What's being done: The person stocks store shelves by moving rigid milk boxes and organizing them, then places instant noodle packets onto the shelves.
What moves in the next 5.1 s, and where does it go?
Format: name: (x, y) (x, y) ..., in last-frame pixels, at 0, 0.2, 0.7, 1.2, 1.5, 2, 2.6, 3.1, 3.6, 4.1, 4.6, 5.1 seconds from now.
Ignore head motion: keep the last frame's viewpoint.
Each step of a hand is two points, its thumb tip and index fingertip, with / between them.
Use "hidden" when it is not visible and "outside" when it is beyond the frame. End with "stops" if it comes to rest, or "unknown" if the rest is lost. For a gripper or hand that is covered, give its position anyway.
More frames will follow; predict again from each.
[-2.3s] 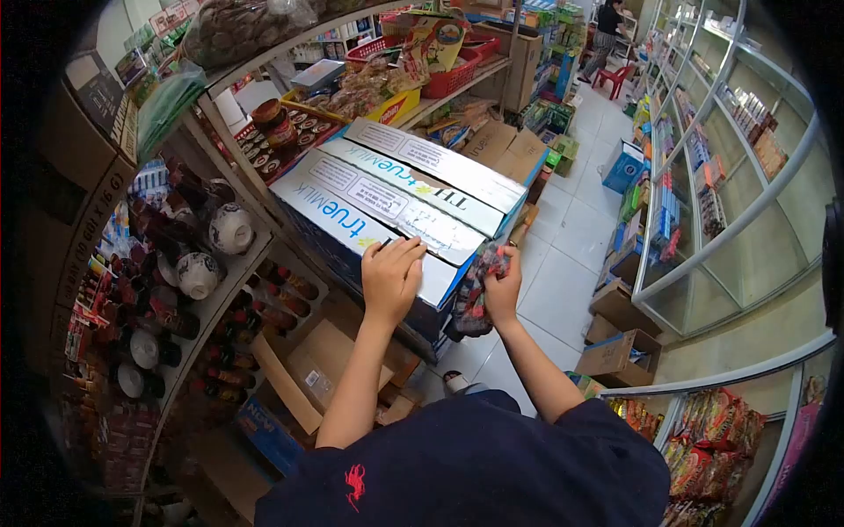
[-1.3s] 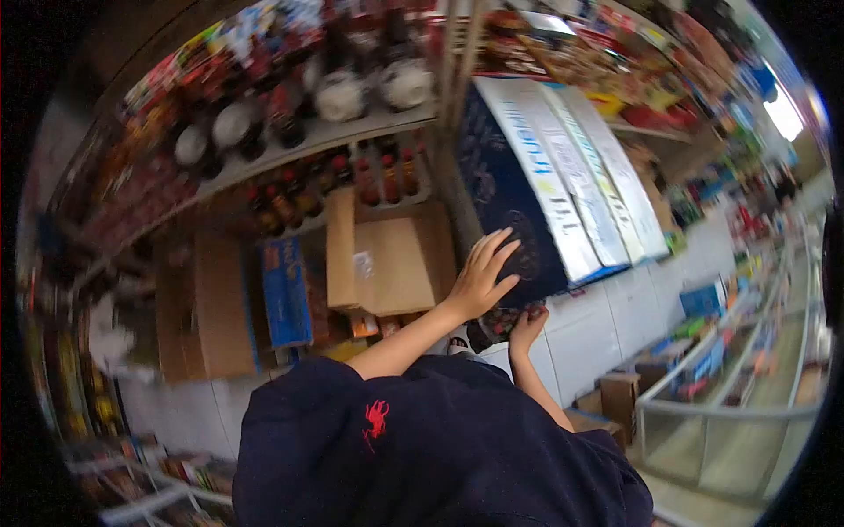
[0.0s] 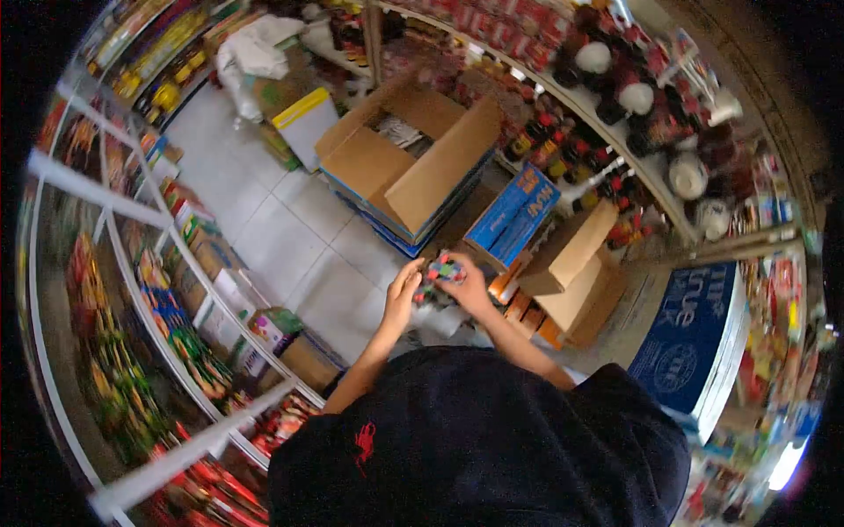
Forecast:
multicolored checkered cloth: (439, 278) (485, 245) (519, 198) (540, 183) (526, 211) (502, 195) (493, 214) (482, 210) hidden hidden hidden (498, 222)
blue and brown NuVi carton: (508, 221) (508, 221) (508, 221) (511, 217) (506, 243) (509, 236) (511, 233) (504, 227) (515, 241) (528, 248) (526, 238) (523, 254)
left hand: (420, 274)/(422, 259) (428, 257)/(429, 246) (493, 235)/(486, 203) (495, 225)/(484, 210) (492, 238)/(481, 223) (494, 235)/(480, 223) (493, 235)/(480, 209) (495, 239)/(496, 210) (522, 261)/(531, 247) (532, 265)/(536, 258) (529, 266)/(528, 261) (518, 270)/(522, 263)
right hand: (437, 282)/(445, 258) (483, 249)/(497, 234) (528, 205)/(538, 186) (547, 171)/(551, 167) (528, 206)/(525, 206) (504, 192)/(499, 192) (492, 207)/(489, 214) (483, 213)/(477, 216) (458, 236)/(446, 238) (479, 241)/(468, 245) (460, 239)/(452, 244) (480, 227)/(475, 230)

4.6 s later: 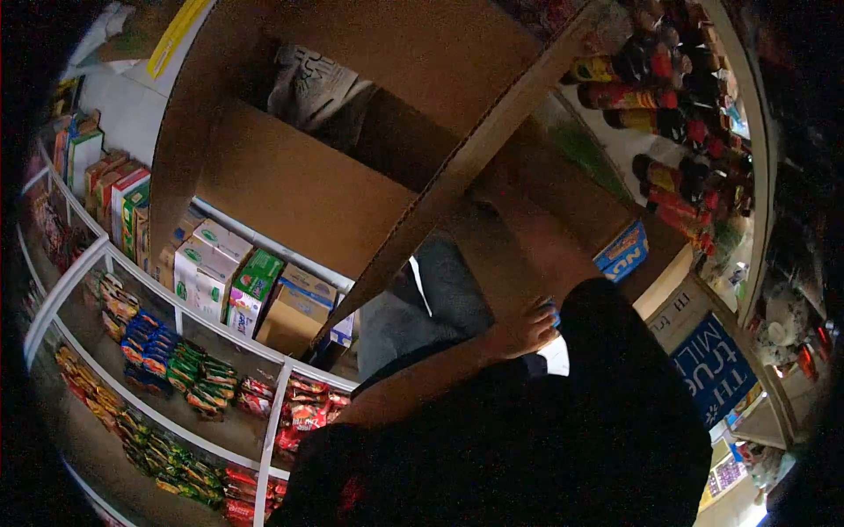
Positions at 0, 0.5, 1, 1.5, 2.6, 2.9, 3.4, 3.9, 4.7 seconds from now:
multicolored checkered cloth: hidden (524, 227) (669, 215) (595, 245) (580, 208) (531, 195) (546, 206) (587, 199) (557, 198)
blue and brown NuVi carton: (561, 244) (555, 263) (526, 249) (528, 224) (522, 200) (535, 210) (525, 204) stops
left hand: (551, 342)/(553, 330) (536, 327)/(544, 314) (505, 312)/(509, 292) (488, 297)/(497, 260) (498, 281)/(522, 237) (512, 285)/(537, 245) (498, 279)/(525, 237) unknown
right hand: (458, 258)/(445, 252) (492, 246)/(483, 238) (656, 247)/(674, 218) (585, 266)/(601, 246) (570, 225)/(592, 209) (537, 192)/(545, 188) (535, 222)/(555, 209) (580, 217)/(594, 197) (563, 190)/(568, 181)

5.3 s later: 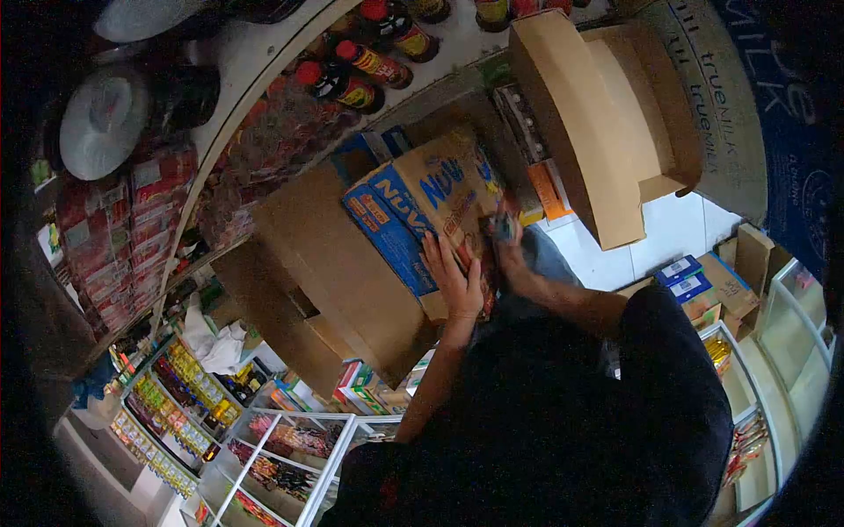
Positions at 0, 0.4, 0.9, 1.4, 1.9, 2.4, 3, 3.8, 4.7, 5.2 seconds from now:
multicolored checkered cloth: (497, 233) (487, 244) (504, 206) (333, 327) (270, 341) (301, 287) (307, 308) (272, 237) (285, 265) (320, 305)
blue and brown NuVi carton: (422, 217) (419, 223) (469, 202) stops
large plain cardboard box with flaps: (323, 287) (323, 287) (323, 287) (323, 287) (325, 294) (337, 271) (332, 285) (333, 277) stops
left hand: (476, 256)/(437, 233) (469, 254)/(435, 231) (422, 301)/(394, 282) (361, 370)/(313, 346) (280, 349)/(264, 331) (330, 303)/(295, 281) (331, 327)/(310, 309) (272, 244)/(252, 239) (289, 271)/(265, 260) (328, 315)/(310, 296)
right hand: (488, 240)/(491, 214) (484, 260)/(487, 238) (514, 217)/(513, 189) (375, 353)/(365, 317) (357, 340)/(349, 306) (377, 322)/(359, 298) (343, 321)/(343, 287) (342, 323)/(330, 290) (343, 320)/(332, 289) (353, 314)/(345, 282)

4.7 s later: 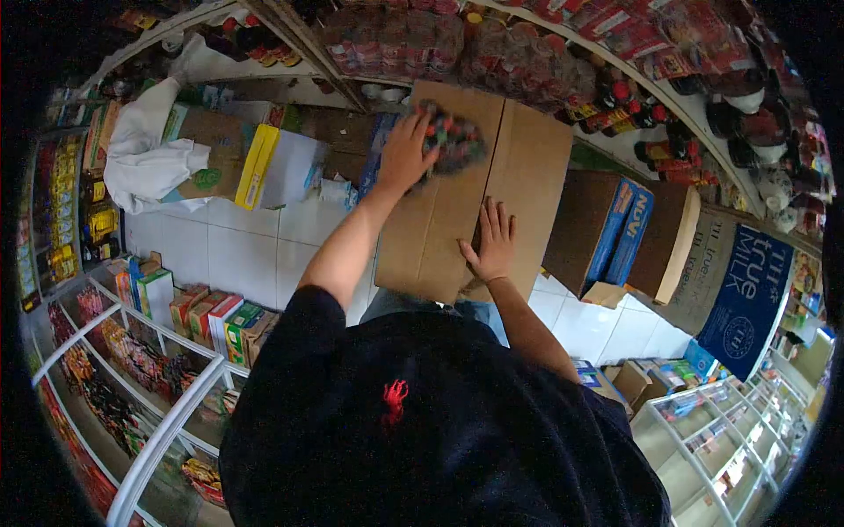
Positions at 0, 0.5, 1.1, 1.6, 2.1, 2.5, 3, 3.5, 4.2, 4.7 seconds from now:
multicolored checkered cloth: (446, 141) (456, 209) (505, 261) (502, 277) (518, 264) (498, 286) (542, 220) (546, 240) (495, 260) (499, 198)
left hand: (436, 150)/(428, 115) (455, 224)/(451, 192) (497, 271)/(494, 236) (521, 249)/(529, 216) (484, 209)/(490, 183) (482, 207)/(487, 180) (482, 208)/(487, 180) (481, 206)/(487, 181) (479, 206)/(483, 178) (477, 206)/(478, 177)
right hand: (460, 241)/(484, 205) (462, 243)/(485, 209) (508, 257)/(494, 240) (510, 268)/(526, 261) (523, 252)/(540, 242) (482, 296)/(507, 271) (537, 213)/(565, 204) (543, 231)/(561, 229) (481, 263)/(515, 241) (484, 196)/(510, 169)

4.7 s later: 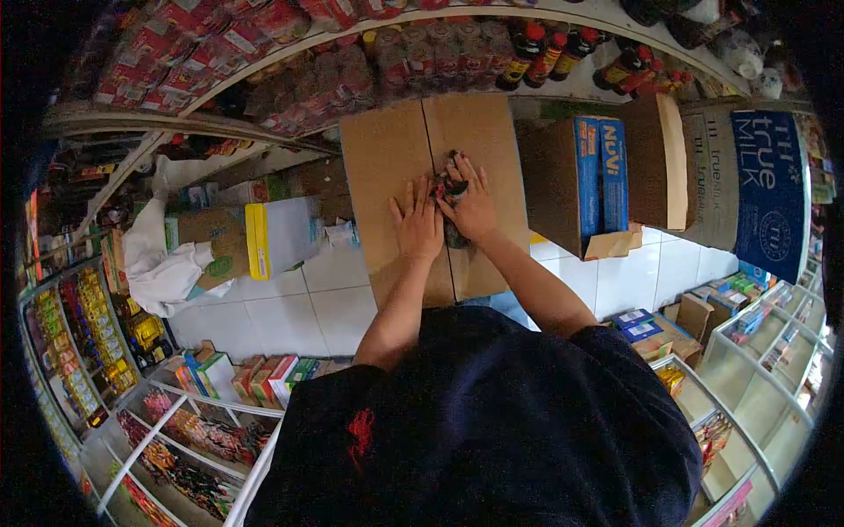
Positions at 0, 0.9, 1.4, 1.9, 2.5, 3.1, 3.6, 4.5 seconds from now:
multicolored checkered cloth: (452, 195) (466, 249) (511, 272) (505, 248) (514, 265) (492, 144) (476, 123) (486, 140)
left hand: (438, 209)/(428, 183) (440, 209)/(428, 181) (445, 210)/(436, 182) (444, 210)/(443, 186) stops
right hand: (439, 198)/(451, 163) (469, 261)/(476, 230) (501, 284)/(516, 253) (505, 249)/(512, 215) (502, 263)/(523, 239) (487, 140)/(510, 116) (467, 125)/(486, 107) (473, 141)/(492, 117)

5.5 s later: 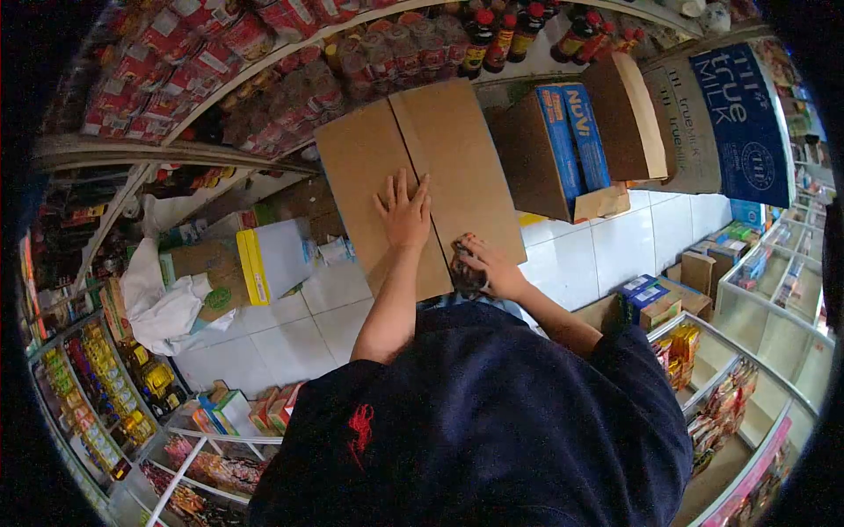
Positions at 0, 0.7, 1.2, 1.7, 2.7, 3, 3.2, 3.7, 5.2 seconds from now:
multicolored checkered cloth: (467, 266) (455, 215) (410, 224) (401, 247) (420, 280) (406, 258) (402, 253) (375, 188) (316, 161)
left hand: (427, 197)/(425, 176) (418, 196)/(422, 175) (388, 186)/(394, 175) (394, 266)/(378, 240) (449, 297)/(432, 275) (421, 281)/(420, 264) (416, 271)/(408, 255) (386, 212)/(371, 191) (327, 162)/(314, 170)
right hand: (478, 282)/(463, 259) (463, 194)/(454, 191) (408, 239)/(408, 201) (418, 232)/(410, 191) (427, 215)/(411, 195) (427, 214)/(411, 193) (427, 215)/(411, 195) (427, 213)/(421, 184) (426, 216)/(419, 185)

